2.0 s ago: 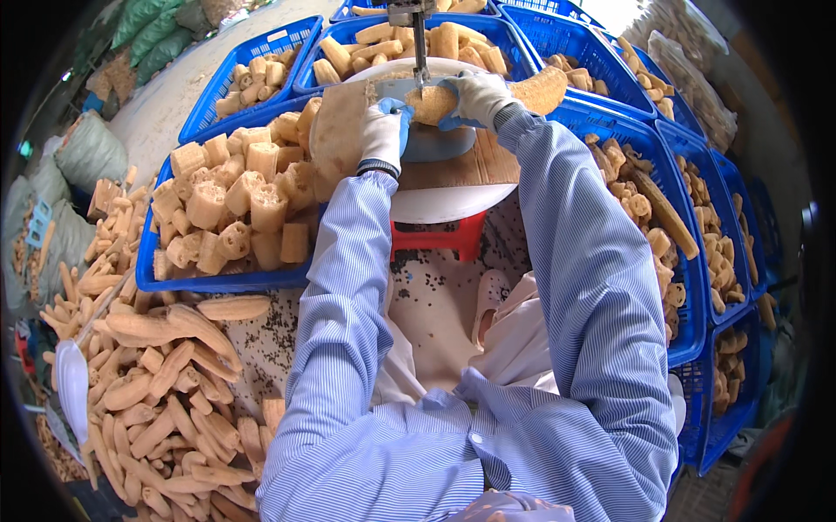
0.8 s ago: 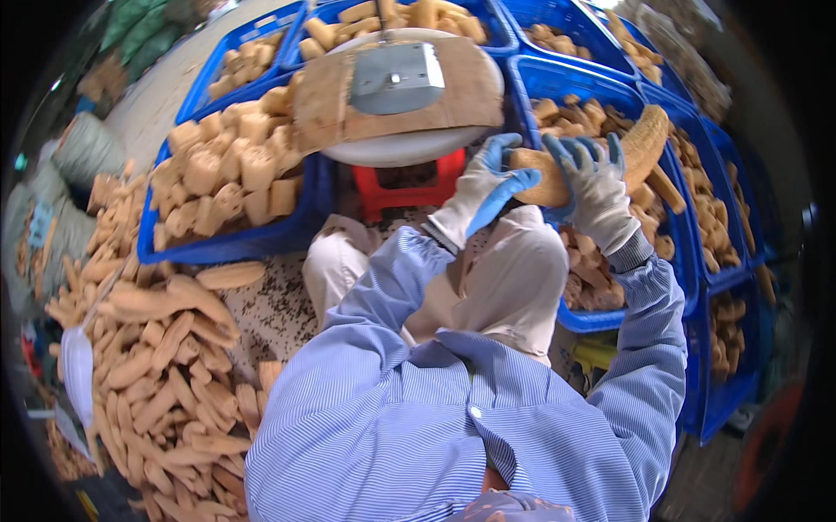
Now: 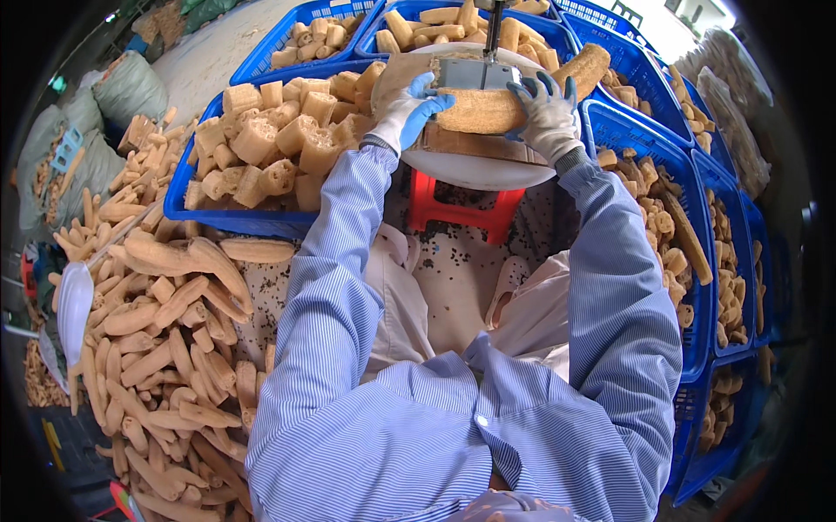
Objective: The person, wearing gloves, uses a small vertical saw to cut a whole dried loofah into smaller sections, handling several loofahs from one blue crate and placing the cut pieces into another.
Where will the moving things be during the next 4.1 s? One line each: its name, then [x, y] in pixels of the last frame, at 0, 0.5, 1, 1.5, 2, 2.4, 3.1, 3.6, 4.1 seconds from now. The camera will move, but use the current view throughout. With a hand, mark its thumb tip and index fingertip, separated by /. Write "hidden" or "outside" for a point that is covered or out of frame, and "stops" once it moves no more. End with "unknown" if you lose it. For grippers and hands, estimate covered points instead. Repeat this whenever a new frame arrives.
curved dried loofah: [529, 107] [526, 105] [528, 101] [521, 91] [520, 86] [517, 75] [541, 108] [538, 106] [541, 99]
left hand: [455, 100]/[433, 78] [452, 97]/[428, 70] [456, 87]/[449, 75] [457, 71]/[448, 69] [457, 63]/[446, 65] [458, 58]/[440, 60] [465, 107]/[453, 95] [473, 114]/[470, 110] [472, 102]/[472, 100]
right hand: [514, 134]/[514, 87] [504, 134]/[506, 81] [498, 125]/[504, 80] [494, 109]/[508, 73] [492, 104]/[507, 71] [497, 93]/[501, 60] [510, 137]/[511, 88] [499, 126]/[503, 87] [502, 112]/[505, 79]

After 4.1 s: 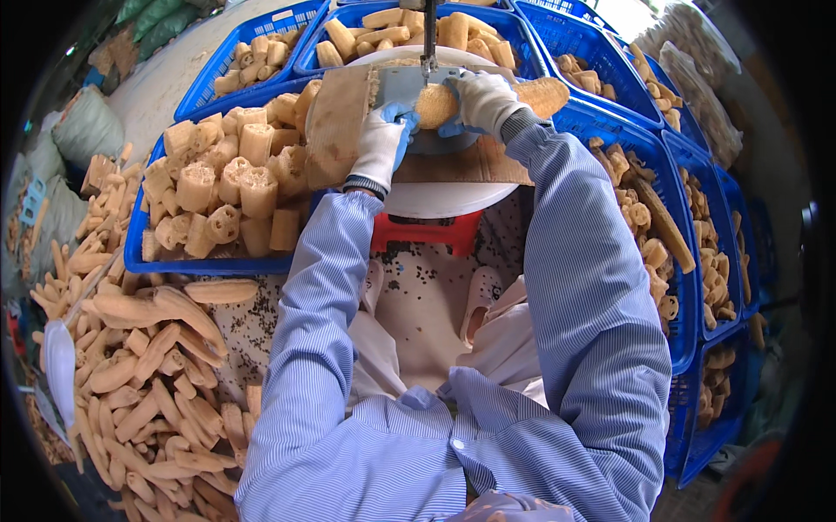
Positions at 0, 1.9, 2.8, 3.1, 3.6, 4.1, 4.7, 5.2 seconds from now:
curved dried loofah: [494, 102] [524, 173] [460, 104] [459, 97] [449, 92] [459, 80] [470, 125] [456, 120]
cylindrical loofah section: hidden hidden hidden hidden [405, 98] [394, 88] [216, 152] [216, 152]
left hand: [416, 115]/[416, 113] [449, 183]/[446, 144] [393, 109]/[380, 88] [391, 96]/[380, 82] [390, 72]/[378, 75] [378, 67]/[368, 67] [313, 122]/[284, 113] [411, 133]/[409, 130]
right hand: [450, 123]/[452, 84] [526, 196]/[519, 137] [464, 131]/[450, 82] [455, 125]/[447, 75] [448, 112]/[451, 77] [443, 97]/[441, 61] [462, 152]/[457, 98] [452, 146]/[447, 96]

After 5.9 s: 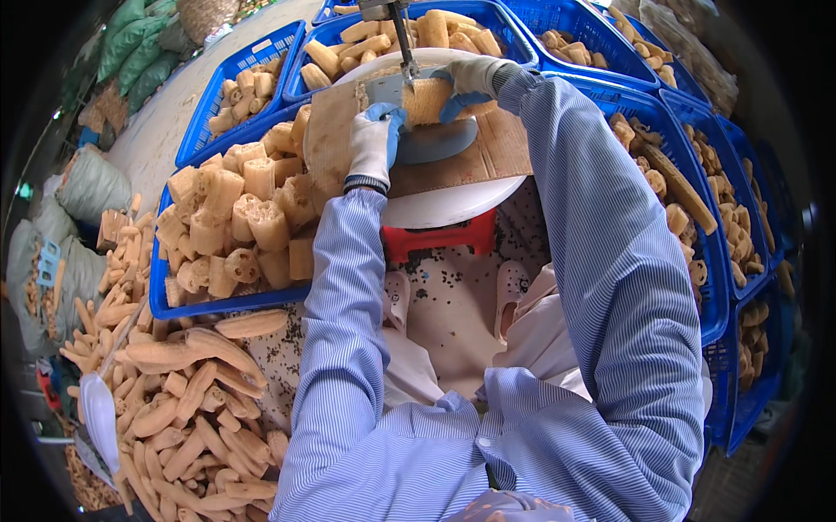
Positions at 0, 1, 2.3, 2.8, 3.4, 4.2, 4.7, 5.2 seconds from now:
curved dried loofah: [447, 97] [687, 227] [399, 128] [399, 132] [402, 122] [391, 108] [354, 115] [520, 172]
short loofah end stub: hidden hidden hidden hidden hidden [429, 96] [474, 90] hidden
left hand: [401, 112]/[403, 111] [630, 259]/[634, 245] [359, 153]/[340, 121] [361, 150]/[336, 121] [362, 122]/[352, 109] [340, 90]/[335, 106] [317, 119]/[337, 121] [473, 171]/[513, 182]
right hand: [446, 108]/[437, 85] [673, 257]/[677, 189] [441, 124]/[441, 89] [435, 128]/[438, 95] [433, 117]/[439, 89] [425, 89]/[433, 88] [476, 86]/[478, 86] [648, 263]/[671, 246]

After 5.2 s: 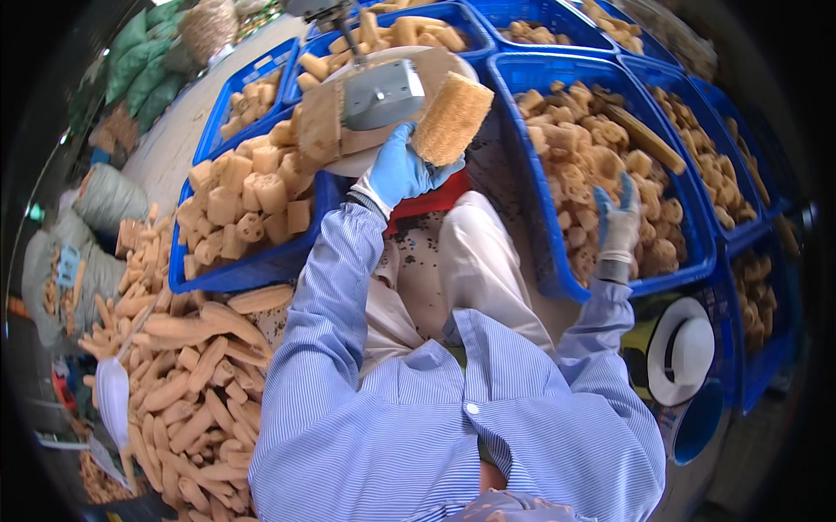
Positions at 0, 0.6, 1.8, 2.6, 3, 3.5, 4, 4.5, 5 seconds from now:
curved dried loofah: [451, 119] [574, 184] hidden hidden hidden hidden hidden hidden hidden
long straight dried loofah: [261, 299] [261, 299] [261, 299] [261, 299] [250, 304] [244, 343] [223, 304] [425, 135] [426, 107]
left hand: [413, 123]/[448, 128] [526, 232]/[529, 176] [339, 294]/[298, 283] [300, 311]/[306, 328] [282, 288]/[285, 310] [283, 333]/[286, 337] [278, 362]/[297, 330] [307, 185]/[335, 170] [362, 142]/[351, 128]
right hand: [597, 189]/[619, 172] [619, 188]/[607, 166] [508, 170]/[495, 161] [386, 266]/[371, 247] [434, 255]/[429, 233] [402, 268]/[387, 246] [332, 277]/[320, 216] [470, 99]/[453, 93] [441, 133]/[444, 119]

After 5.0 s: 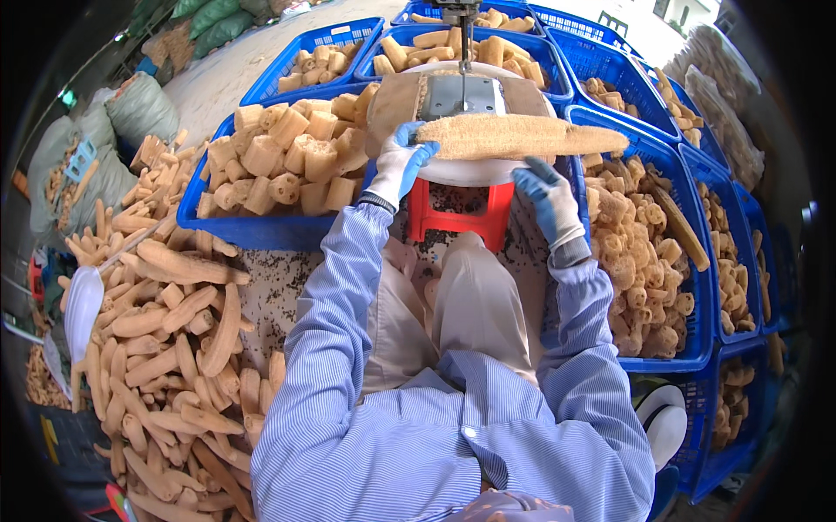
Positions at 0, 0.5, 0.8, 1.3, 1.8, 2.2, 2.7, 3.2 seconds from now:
long straight dried loofah: [520, 137] [537, 127] [541, 122] [538, 111] [536, 100] [614, 127] [647, 198] [538, 143]
tapered loofah tip: hidden hidden hidden [455, 104] [442, 92] [486, 129] hidden hidden
left hand: [439, 145]/[430, 127] [457, 125]/[453, 109] [461, 115]/[455, 105] [456, 103]/[451, 96] [435, 89]/[427, 88] [483, 128]/[477, 128] [565, 182]/[549, 146] [445, 128]/[447, 118]
right hand: [521, 167]/[523, 153] [489, 141]/[489, 97] [490, 132]/[491, 94] [487, 118]/[489, 84] [478, 105]/[484, 76] [555, 128]/[557, 75] [571, 218]/[579, 143] [519, 161]/[516, 108]

